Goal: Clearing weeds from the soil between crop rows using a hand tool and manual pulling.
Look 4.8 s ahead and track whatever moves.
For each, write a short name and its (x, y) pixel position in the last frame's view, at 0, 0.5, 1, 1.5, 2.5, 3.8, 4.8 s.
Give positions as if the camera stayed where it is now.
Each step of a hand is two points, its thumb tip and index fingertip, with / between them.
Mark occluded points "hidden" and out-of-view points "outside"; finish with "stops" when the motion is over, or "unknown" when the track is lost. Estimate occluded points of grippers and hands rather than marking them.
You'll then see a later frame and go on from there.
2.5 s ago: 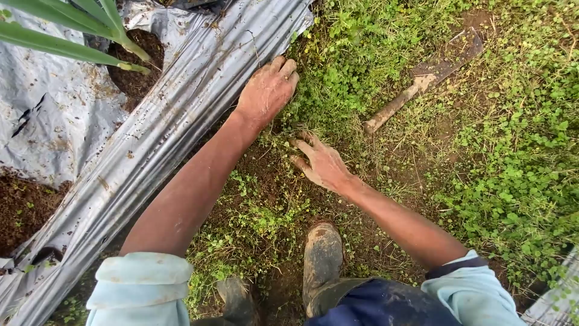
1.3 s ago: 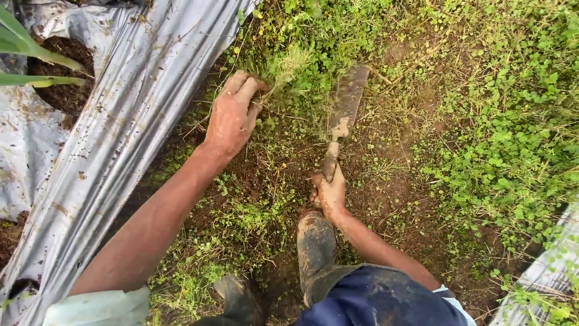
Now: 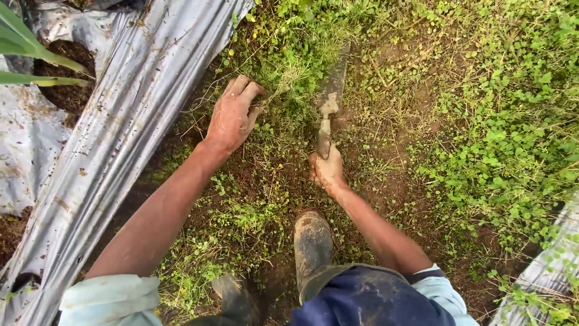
muddy weeding blade with wooden handle: (331, 101) (337, 95) (317, 112) (318, 116) (448, 85) stops
clump of pale grassy weeds: (286, 80) (288, 87) (282, 89) (283, 89) (300, 104) (293, 178) (264, 149)
dry brown stalk: hidden hidden hidden hidden hidden (375, 87) (331, 105)
left hand: (254, 109)/(263, 97) (256, 119)/(264, 105) (252, 119)/(258, 104) (255, 119)/(261, 102) (275, 147)/(281, 92) (268, 183)/(281, 168) (257, 165)/(250, 140)
right hand: (314, 153)/(314, 153) (323, 151)/(324, 147) (303, 168)/(306, 164) (299, 167)/(300, 166) (323, 88)/(359, 56) (311, 65)/(323, 31) (281, 150)/(283, 127)

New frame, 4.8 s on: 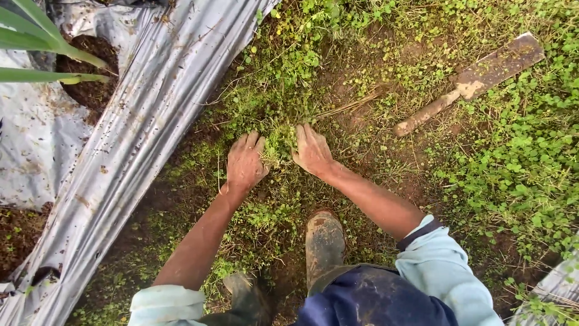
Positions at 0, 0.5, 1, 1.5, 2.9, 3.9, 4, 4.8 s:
muddy weeding blade with wooden handle: (471, 86) (471, 86) (471, 86) (471, 86) (354, 42) (268, 39) (294, 57) (308, 54)
clump of pale grassy weeds: (279, 149) (276, 146) (287, 139) (275, 179) (266, 201) stops
dry brown stalk: (348, 106) (375, 95) (375, 95) (375, 95) hidden hidden hidden hidden
left hand: (270, 166)/(264, 139) (267, 164)/(261, 139) (278, 154)/(274, 123) (255, 184)/(268, 160) outside outside outside outside
right hand: (295, 151)/(297, 127) (325, 100)/(328, 81) (318, 108)/(317, 88) (285, 189)/(279, 158) (353, 82)/(350, 91) (266, 92)/(271, 92) (284, 96)/(287, 89) (303, 85)/(303, 88)

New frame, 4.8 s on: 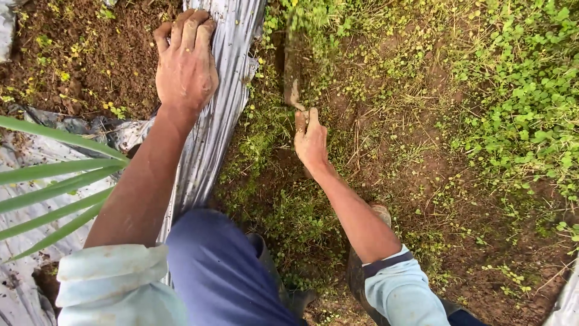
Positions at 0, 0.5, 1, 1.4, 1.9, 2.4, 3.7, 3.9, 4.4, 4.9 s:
muddy weeding blade with wooden handle: (294, 92) (282, 98) (287, 96) (331, 95) (318, 91) (322, 95) (454, 78) stops
handful of green weeds with a twig: hidden hidden hidden hidden hidden hidden hidden (365, 69) (330, 80) (348, 84)
right hand: (299, 116)/(300, 116) (291, 124)/(294, 125) (296, 125)/(298, 124) (323, 116)/(320, 114) (318, 120)/(321, 114) (318, 120)/(322, 117) (419, 97)/(448, 85) (345, 54)/(385, 27) (319, 94)/(312, 88) (342, 106)/(346, 95)

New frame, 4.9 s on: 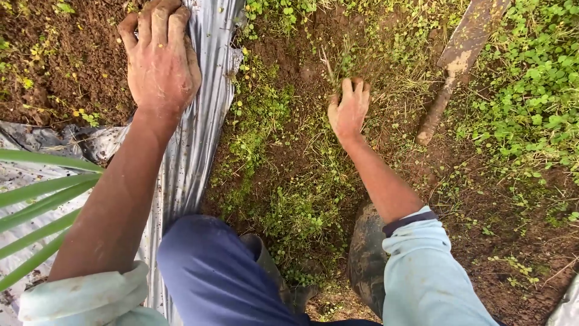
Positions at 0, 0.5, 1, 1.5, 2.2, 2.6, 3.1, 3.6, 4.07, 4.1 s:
handful of green weeds with a twig: (344, 71) (275, 87) (265, 68) (287, 40) (288, 119) (315, 82) (292, 127) (316, 116) (285, 188) (284, 189)
left hand: (182, 53)/(184, 16) (183, 46)/(178, 20) (184, 43)/(179, 6) (186, 44)/(180, 5) (184, 45)/(180, 12) (187, 45)/(181, 5) (185, 46)/(179, 0) (185, 44)/outside stops
right hand: (337, 95)/(342, 83) (274, 105)/(272, 96) (269, 96)/(264, 84) (282, 61)/(284, 48) (272, 152)/(282, 128) (293, 114)/(314, 90) (299, 161)/(288, 150) (315, 140)/(316, 120) (303, 189)/(289, 173) (303, 193)/(287, 174)

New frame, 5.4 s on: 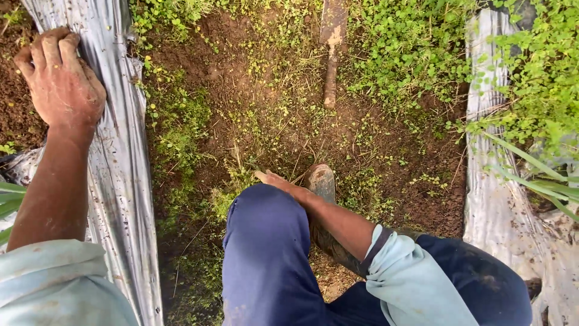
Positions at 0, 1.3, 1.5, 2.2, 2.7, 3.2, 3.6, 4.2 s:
muddy weeding blade with wooden handle: (333, 36) (333, 36) (333, 36) (332, 38) (451, 29) outside (545, 137) (454, 94)
bunch of leafy green weeds: hidden hidden hidden hidden hidden (435, 22) (435, 22) (424, 27)
left hand: (82, 70)/(72, 40) (102, 62)/(73, 28) (209, 76)/(195, 56) (354, 87)/(334, 90) (389, 109)/(383, 94) (502, 114)/(525, 77) (441, 64)/(431, 34) (405, 57)/(424, 45)
right hand: (254, 187)/(255, 171) (454, 133)/(473, 114) (492, 116)/(504, 106) (426, 120)/(426, 107) (437, 66)/(430, 59) (564, 138)/(569, 134) (484, 176)/(478, 180) (424, 128)/(425, 128)

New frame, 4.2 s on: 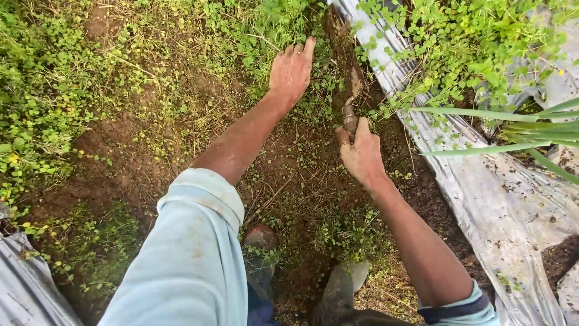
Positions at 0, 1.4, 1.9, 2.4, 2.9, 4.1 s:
muddy weeding blade with wooden handle: (352, 86) (317, 127) (308, 129) (287, 141) (325, 122) (286, 149)
bunch of leafy green weeds: (289, 27) (273, 53) (259, 55) (223, 75) (191, 82) (204, 83)
left hand: (297, 61)/(308, 39) (259, 95)/(269, 78) (235, 90)/(247, 80) (198, 92)/(207, 76) (163, 101)/(173, 91) (196, 112)/(206, 93)
right hand: (343, 135)/(345, 134) (313, 160)/(320, 162) (309, 159)/(307, 159) (295, 171)/(291, 163) (304, 142)/(309, 136) (286, 172)/(289, 171)

